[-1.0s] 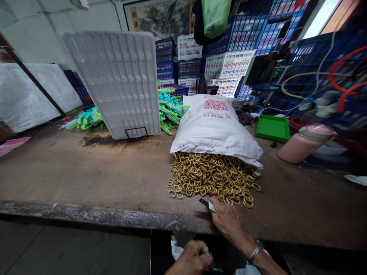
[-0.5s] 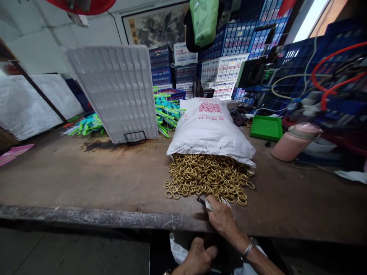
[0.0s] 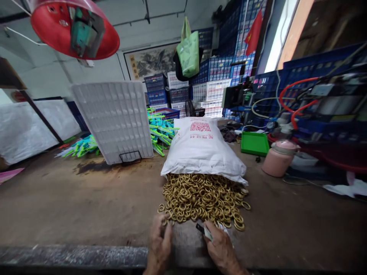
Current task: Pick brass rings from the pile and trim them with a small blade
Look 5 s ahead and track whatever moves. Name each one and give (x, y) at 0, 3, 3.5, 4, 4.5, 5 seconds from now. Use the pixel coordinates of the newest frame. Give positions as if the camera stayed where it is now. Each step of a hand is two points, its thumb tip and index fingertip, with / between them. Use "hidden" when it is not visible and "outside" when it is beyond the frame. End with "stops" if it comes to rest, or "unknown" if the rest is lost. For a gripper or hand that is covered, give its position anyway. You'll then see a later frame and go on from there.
small blade with white-wrapped handle: (205, 231) (221, 201) (226, 188) (213, 189) (211, 182) (198, 179)
pile of brass rings: (204, 199) (202, 206) (204, 210) (204, 212) stops
left hand: (170, 226)/(170, 218) (178, 183)/(175, 180) stops
right hand: (207, 232)/(202, 233) (225, 205)/(221, 203) (226, 189)/(225, 180) (213, 191)/(211, 183) (212, 185)/(208, 176) (200, 182)/(196, 174)

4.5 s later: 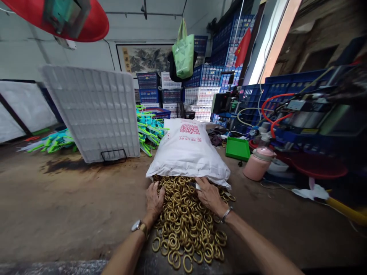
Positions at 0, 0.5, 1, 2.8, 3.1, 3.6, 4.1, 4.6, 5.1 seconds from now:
small blade with white-wrapped handle: (197, 186) (184, 182) (198, 188) (222, 255) (218, 256) (221, 257) (223, 258) (224, 265) (211, 272)
brass ring: hidden hidden hidden hidden hidden hidden hidden (211, 269) (202, 268)
left hand: (162, 189)/(160, 182) (162, 188)/(159, 182) (159, 187)/(158, 182) (212, 262)/(208, 253) unknown
right hand: (198, 189)/(194, 180) (186, 185)/(182, 177) (201, 191)/(198, 191) (211, 250)/(224, 268) (208, 249)/(210, 263) unknown

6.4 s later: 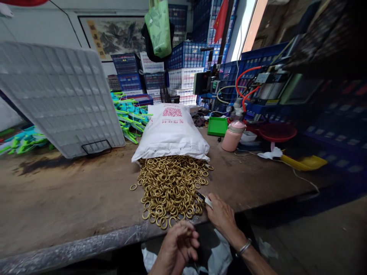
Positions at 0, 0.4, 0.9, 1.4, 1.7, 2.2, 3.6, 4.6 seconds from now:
small blade with white-wrapped handle: (205, 199) (198, 213) (194, 217) (196, 210) (187, 223) (210, 198) (191, 208) (194, 215)
brass ring: hidden (187, 220) (184, 220) (184, 221) (179, 220) (185, 224) hidden hidden
left hand: (188, 225)/(191, 226) (186, 221)/(185, 216) (185, 220)/(185, 226) (181, 219)/(185, 230) (182, 218)/(184, 228) (182, 224)/(185, 232) (179, 225)/(180, 213) (178, 216)/(180, 228)
right hand: (210, 203)/(208, 203) (190, 215)/(193, 220) (184, 216)/(189, 225) (187, 211)/(189, 223) (194, 230)/(188, 230) (212, 203)/(207, 202) (182, 215)/(185, 217) (186, 213)/(188, 223)

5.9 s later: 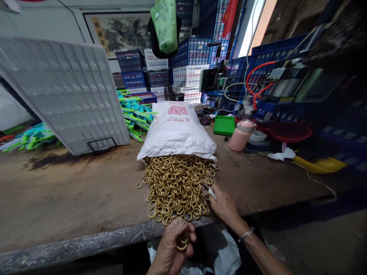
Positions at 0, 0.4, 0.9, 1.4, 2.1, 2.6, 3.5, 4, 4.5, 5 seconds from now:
small blade with white-wrapped handle: (210, 192) (201, 206) (198, 214) (201, 214) (193, 223) (190, 222) (191, 190) (190, 190) (197, 191) (191, 199)
brass ring: hidden (191, 218) (187, 221) (187, 221) (185, 220) (182, 223) (176, 234) hidden hidden hidden
brass ring: hidden hidden hidden hidden hidden hidden hidden hidden (187, 195) (184, 214)
left hand: (186, 220)/(187, 228) (192, 226)/(195, 222) (189, 220)/(187, 226) (183, 222)/(184, 228) (185, 221)/(182, 227) (182, 224)/(182, 231) (176, 217)/(181, 225) (180, 213)/(179, 223) (183, 213)/(183, 207) (182, 211)/(185, 211)
right hand: (211, 195)/(210, 196) (192, 210)/(193, 212) (187, 213)/(190, 221) (191, 212)/(194, 223) (198, 231)/(192, 232) (202, 227)/(193, 224) (195, 192)/(192, 192) (194, 192)/(191, 192) (189, 193)/(193, 198) (184, 204)/(189, 210)

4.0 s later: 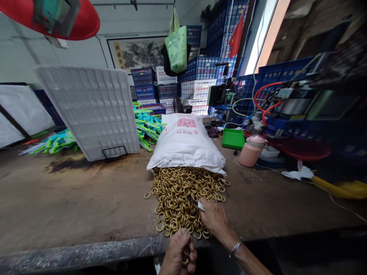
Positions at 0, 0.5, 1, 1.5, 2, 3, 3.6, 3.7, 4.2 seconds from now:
small blade with white-wrapped handle: (198, 205) (206, 206) (201, 215) (202, 219) (195, 228) (217, 207) (197, 229) (198, 225) (198, 221)
brass ring: hidden (196, 210) (194, 229) (192, 226) (187, 224) (186, 241) hidden hidden hidden
left hand: (189, 229)/(188, 239) (193, 228)/(193, 222) (191, 226)/(195, 226) (191, 221)/(193, 231) (191, 219)/(190, 229) (187, 229)/(191, 232) (189, 226)/(190, 237) stops
right hand: (203, 207)/(200, 207) (199, 208)/(202, 214) (193, 220)/(199, 226) (192, 215)/(197, 226) (203, 234)/(196, 232) (221, 211)/(219, 210) (194, 228)/(191, 231) (190, 225)/(191, 231) (189, 220)/(194, 229)

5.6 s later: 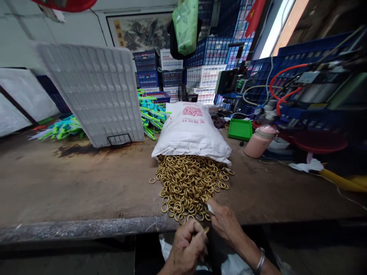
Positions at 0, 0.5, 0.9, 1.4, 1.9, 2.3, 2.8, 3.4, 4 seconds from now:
small blade with white-wrapped handle: (209, 208) (197, 188) (203, 186) (205, 199) (197, 206) (198, 201) (197, 200) (188, 209) (193, 204)
brass ring: hidden hidden hidden (192, 199) (189, 204) (188, 209) (185, 208) (180, 208) (185, 218)
right hand: (213, 212)/(206, 211) (199, 189)/(198, 190) (202, 186)/(199, 188) (196, 196)/(196, 201) (188, 204)/(187, 202) (188, 200)/(188, 204) (189, 199)/(189, 206) (198, 215)/(189, 213) (199, 211)/(192, 210)

